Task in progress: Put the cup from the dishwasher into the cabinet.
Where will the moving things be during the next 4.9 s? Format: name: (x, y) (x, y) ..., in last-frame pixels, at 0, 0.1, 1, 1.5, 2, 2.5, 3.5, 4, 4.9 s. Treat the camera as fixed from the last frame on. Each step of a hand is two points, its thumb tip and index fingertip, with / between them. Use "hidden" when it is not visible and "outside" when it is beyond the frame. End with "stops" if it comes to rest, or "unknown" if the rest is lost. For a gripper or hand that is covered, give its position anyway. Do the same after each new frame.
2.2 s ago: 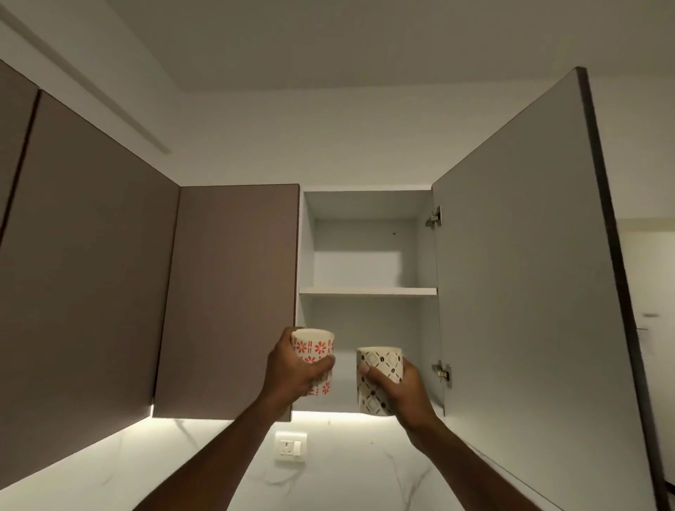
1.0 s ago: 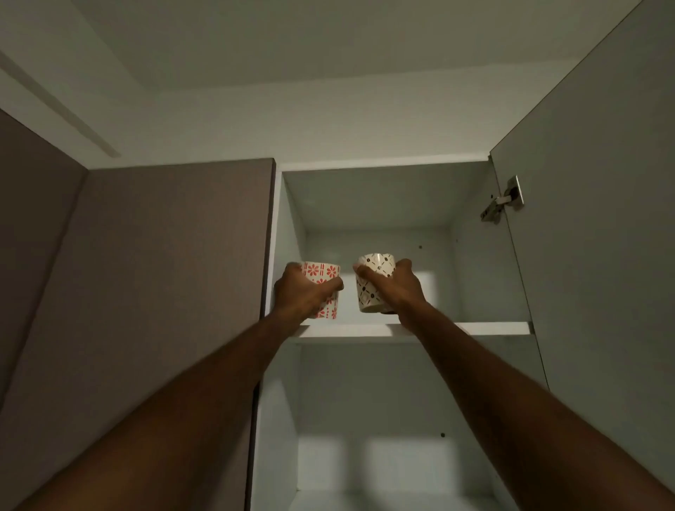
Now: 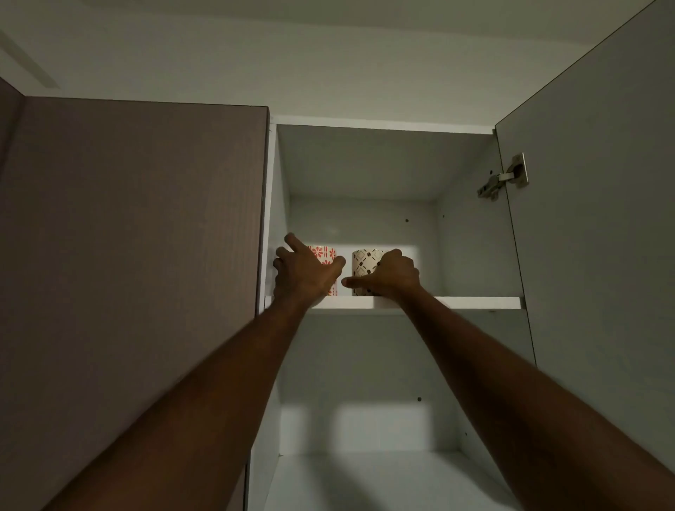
left hand: (344, 260)/(294, 239) (343, 263)/(297, 239) (364, 286)/(355, 266) outside unknown
right hand: (342, 278)/(387, 264) (346, 275)/(391, 260) (435, 309)/(456, 293) outside unknown

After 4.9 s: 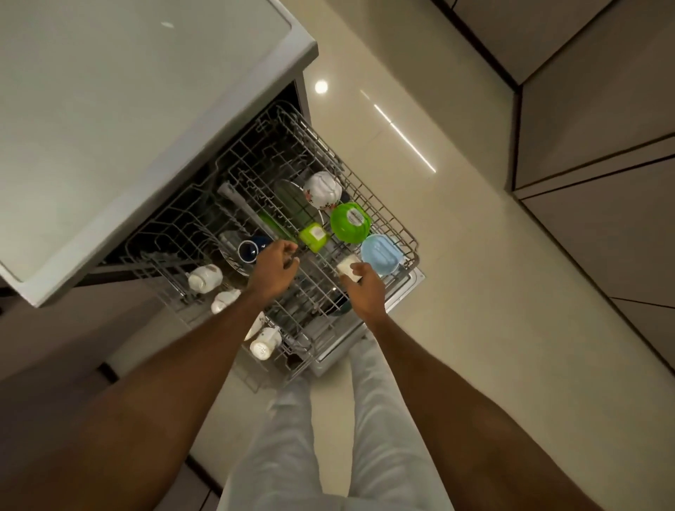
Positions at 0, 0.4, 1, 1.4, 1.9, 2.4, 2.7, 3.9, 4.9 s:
white cup with brown patterned rim: (254, 325) (254, 325) (254, 319) (254, 327) (212, 352) outside outside hidden hidden
white cup with small floral print: (266, 343) (266, 343) (263, 346) (289, 330) (268, 368) outside outside hidden hidden
left hand: (297, 261)/(294, 250) (251, 331)/(257, 312) (247, 335)/(258, 313) (258, 349)/(263, 317) (221, 374)/(218, 325) outside outside unknown
right hand: (340, 275)/(352, 269) (275, 337)/(281, 315) (263, 360)/(261, 332) (272, 346)/(288, 324) (260, 373)/(266, 340) outside outside unknown

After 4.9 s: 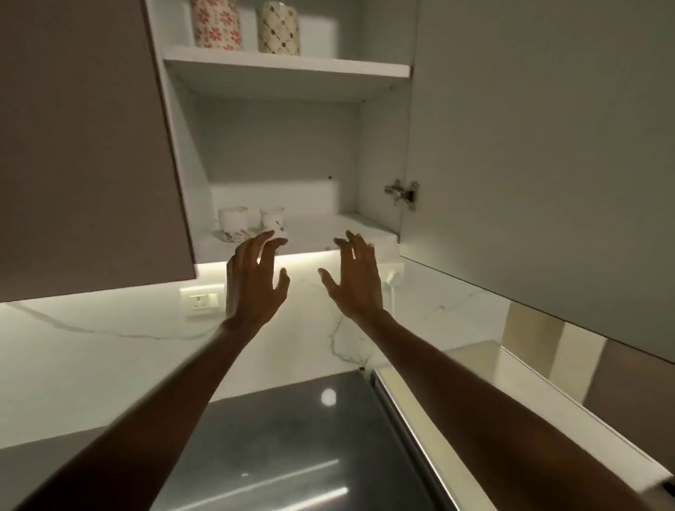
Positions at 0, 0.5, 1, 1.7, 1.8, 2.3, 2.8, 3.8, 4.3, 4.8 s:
rounded white teacup: outside outside outside outside outside outside outside outside (237, 298) (295, 195)
footed white teacup: outside outside outside outside outside outside outside outside (314, 281) (339, 198)
left hand: (282, 273)/(281, 241) outside/(491, 502) outside outside outside outside outside outside/(439, 501) (266, 293)/(231, 279) (318, 205)/(292, 188)
right hand: (321, 268)/(340, 243) outside outside outside outside outside outside outside/(534, 496) (283, 293)/(307, 264) (316, 203)/(338, 192)

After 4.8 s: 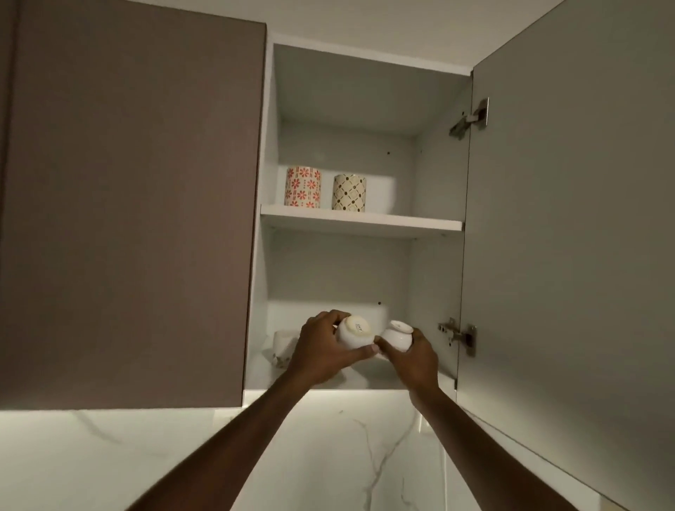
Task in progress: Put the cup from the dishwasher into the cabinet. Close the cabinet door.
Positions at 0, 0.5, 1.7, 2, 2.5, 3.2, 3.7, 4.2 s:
rounded white teacup: (355, 333) (355, 344) (359, 351) (359, 351) (359, 351) (359, 351) hidden hidden
footed white teacup: (397, 337) (386, 341) (390, 352) (390, 352) (390, 352) (390, 352) hidden hidden
brown cabinet door with paper drawing: (570, 248) (570, 248) (570, 248) (570, 248) (570, 248) (561, 217) (476, 209) (395, 200)
left hand: (378, 348)/(352, 324) (377, 344)/(348, 334) (365, 352)/(346, 306) (398, 370)/(375, 311) outside/(671, 295) outside outside/(663, 271) (339, 361)/(295, 282)
right hand: (373, 339)/(395, 329) (367, 346)/(390, 337) (379, 351)/(392, 335) (425, 364)/(442, 334) outside outside outside (289, 455)/(347, 362)

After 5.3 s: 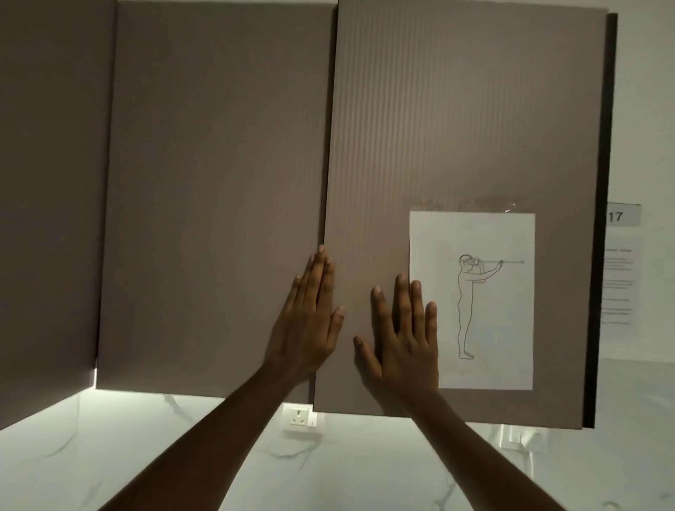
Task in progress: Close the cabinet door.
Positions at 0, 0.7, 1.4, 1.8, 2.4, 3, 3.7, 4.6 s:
brown cabinet door with paper drawing: (464, 216) (404, 221) stops
plain brown cabinet door: (216, 200) (216, 200) (216, 200) (215, 191) (190, 138) (571, 56) (514, 191) (445, 243)
left hand: (342, 306)/(326, 263) (234, 336)/(207, 297) (153, 335)/(140, 303) (104, 316)/(53, 281) (5, 296)/outside (480, 486)/(436, 459) (656, 433)/(583, 327) (506, 359)/(480, 299)
right hand: (360, 334)/(382, 288) (288, 355)/(298, 300) (177, 361)/(158, 330) (163, 382)/(139, 356) (131, 391)/(145, 294) (438, 300)/(494, 163) (631, 301)/(633, 263) (525, 313)/(559, 261)

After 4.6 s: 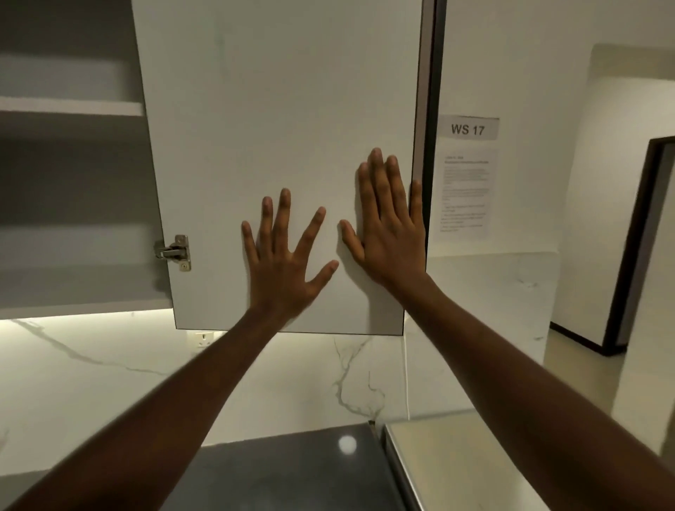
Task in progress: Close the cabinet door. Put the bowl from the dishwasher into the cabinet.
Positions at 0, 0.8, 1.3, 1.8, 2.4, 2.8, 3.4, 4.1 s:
plain brown cabinet door: (285, 158) (317, 302) stops
left hand: (335, 259)/(312, 209) outside/(425, 453) outside outside outside outside outside outside
right hand: (346, 217)/(372, 167) outside/(477, 469) outside outside outside outside outside outside

